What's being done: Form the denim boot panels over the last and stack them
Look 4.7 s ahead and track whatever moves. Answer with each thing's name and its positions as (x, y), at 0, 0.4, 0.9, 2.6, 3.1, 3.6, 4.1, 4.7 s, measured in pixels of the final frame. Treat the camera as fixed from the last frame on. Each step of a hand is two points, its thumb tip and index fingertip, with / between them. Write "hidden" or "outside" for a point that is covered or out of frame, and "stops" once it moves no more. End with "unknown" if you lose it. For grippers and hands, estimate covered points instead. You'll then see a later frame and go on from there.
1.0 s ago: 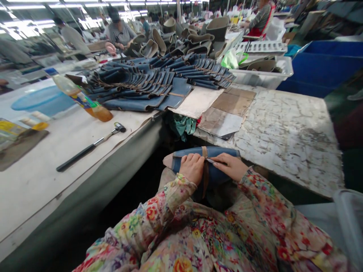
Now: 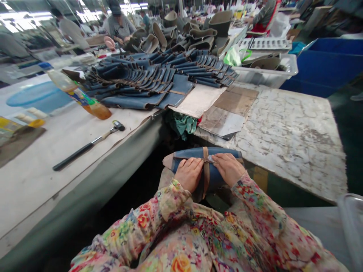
black-handled hammer: (92, 144) (92, 144) (92, 144) (182, 160) (192, 174) (205, 162) (207, 167) (147, 138)
small gray scraper tool: (212, 159) (201, 162) (180, 161) (223, 170) (225, 172) (226, 172) (228, 175) (236, 171)
left hand: (201, 170)/(204, 162) (197, 169)/(199, 161) (175, 167)/(177, 160) (168, 180)/(169, 182) (176, 188)/(175, 189) (192, 176)/(191, 179) (192, 177)/(188, 180) (141, 152)/(138, 150)
right hand: (215, 163)/(209, 159) (205, 165)/(199, 161) (182, 164)/(179, 162) (227, 179)/(223, 167) (228, 180)/(225, 168) (230, 181)/(226, 169) (230, 182)/(227, 170) (238, 179)/(238, 164)

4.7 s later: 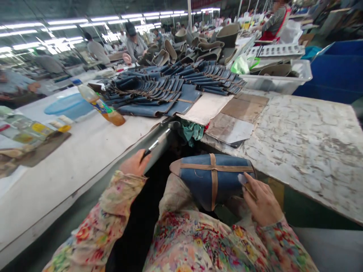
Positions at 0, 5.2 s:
black-handled hammer: (155, 144) (114, 148)
blue denim boot panel with tan seam: (185, 99) (260, 165)
left hand: (149, 157)/(147, 155) (238, 170)/(263, 161)
right hand: (246, 188)/(245, 173) (288, 163)/(287, 162)

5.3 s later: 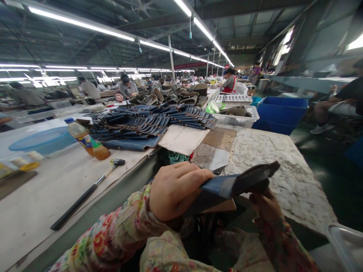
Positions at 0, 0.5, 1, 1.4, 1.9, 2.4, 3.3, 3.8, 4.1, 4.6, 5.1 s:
blue denim boot panel with tan seam: (228, 187) (210, 166) (189, 145) (188, 182) (202, 203) (203, 210) (198, 199) (199, 201) (199, 201) (197, 199) (197, 203)
small gray scraper tool: hidden hidden hidden (206, 159) (230, 184) (237, 201) (241, 194) (252, 201) (238, 199) (224, 194) (203, 198)
left hand: (201, 186)/(214, 180) (178, 162)/(181, 158) (127, 160)/(128, 152) (156, 203)/(155, 197) (160, 210)/(163, 204) (183, 197)/(188, 191) (213, 206)/(217, 199) (234, 208)/(234, 199) (232, 205)/(232, 197) (221, 204)/(221, 195) (198, 207)/(201, 197)
right hand: (250, 185)/(251, 185) (242, 175)/(247, 178) unknown

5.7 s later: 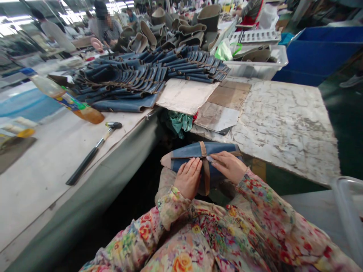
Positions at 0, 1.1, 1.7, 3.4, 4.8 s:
black-handled hammer: (97, 148) (97, 148) (97, 148) hidden (183, 166)
small gray scraper tool: (210, 159) (208, 157) (202, 154) (217, 162) (222, 164)
left hand: (200, 174)/(202, 163) (205, 165)/(205, 160) (193, 166)/(195, 160) unknown
right hand: (213, 163)/(208, 157) (210, 160)/(206, 156) (207, 160)/(201, 156) (220, 168)/(216, 161) (226, 171)/(221, 162)

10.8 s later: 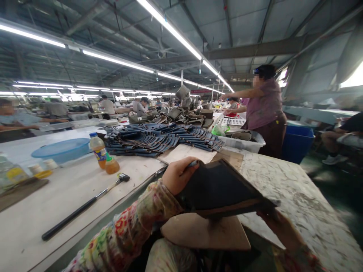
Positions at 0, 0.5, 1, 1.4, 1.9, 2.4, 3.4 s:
blue denim boot panel with tan seam: (221, 189) (175, 189) (208, 228) (210, 235) (212, 237) (207, 232) (206, 232)
small gray scraper tool: hidden (229, 162) (238, 194) (242, 210) (248, 230) (254, 253) (267, 244)
right hand: (261, 206)/(261, 202) (222, 165)/(222, 164) (232, 194)/(237, 200) (239, 213)/(241, 218) (245, 225)/(245, 227) (252, 253)/(246, 242) (267, 250)/(262, 234)

